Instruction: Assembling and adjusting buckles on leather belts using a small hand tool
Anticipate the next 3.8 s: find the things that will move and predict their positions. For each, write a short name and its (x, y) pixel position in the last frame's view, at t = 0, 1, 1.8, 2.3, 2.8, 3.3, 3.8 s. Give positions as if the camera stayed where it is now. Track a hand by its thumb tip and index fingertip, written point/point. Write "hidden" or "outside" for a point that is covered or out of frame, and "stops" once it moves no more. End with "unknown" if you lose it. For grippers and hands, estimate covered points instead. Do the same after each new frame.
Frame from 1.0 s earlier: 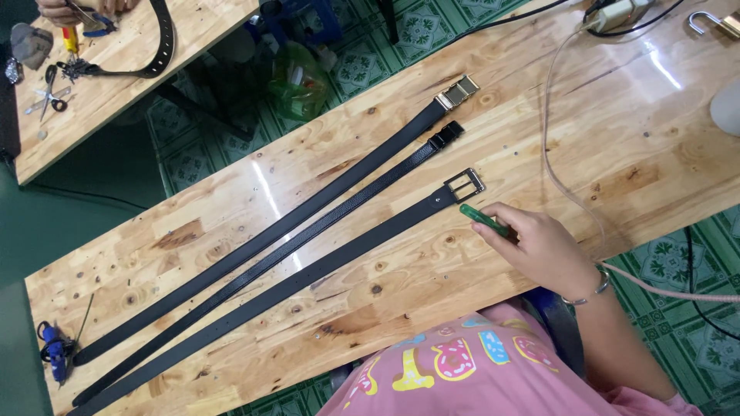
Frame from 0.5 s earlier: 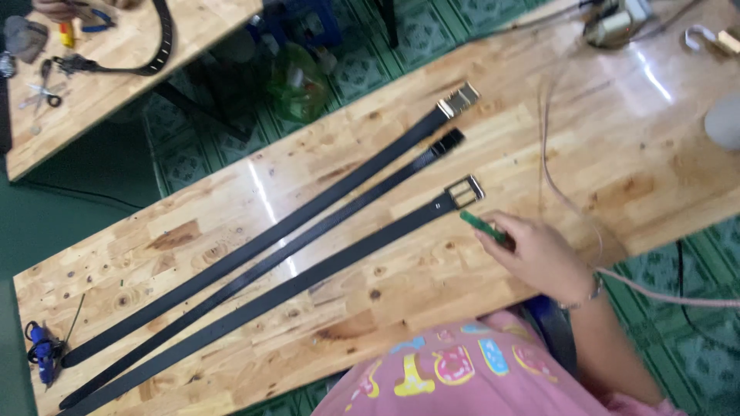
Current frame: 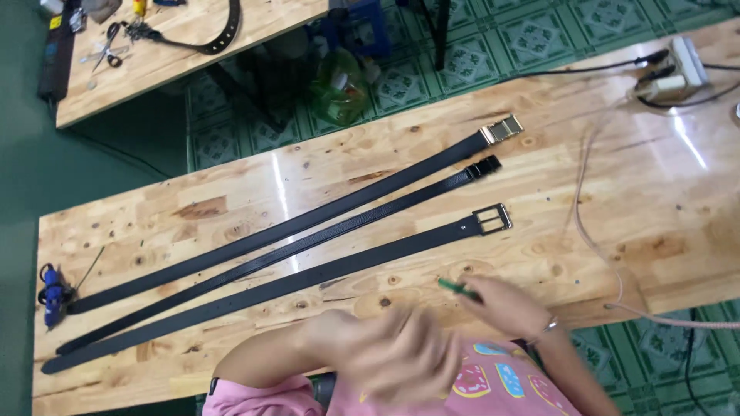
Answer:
green-handled screwdriver: (459, 289) (437, 276) (435, 276) (433, 276) (434, 275) (433, 275) (462, 242)
left hand: (443, 352)/(449, 334) (438, 341)/(442, 343) (444, 357)/(446, 363) (434, 357)/(438, 360) (429, 363)/(436, 368) (429, 375)/(435, 376) (450, 339)/(459, 336)
right hand: (458, 298)/(459, 297) (431, 284)/(438, 287) (431, 285)/(439, 285) (429, 284)/(439, 282) (429, 283)/(441, 282) (430, 283)/(441, 283) (462, 252)/(453, 253)

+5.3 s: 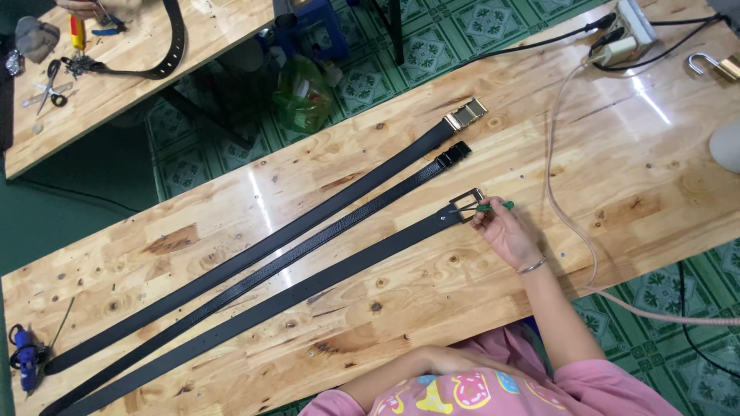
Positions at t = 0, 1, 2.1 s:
left hand: (497, 373)/(523, 378) (485, 321)/(512, 312) (338, 228)/(332, 224)

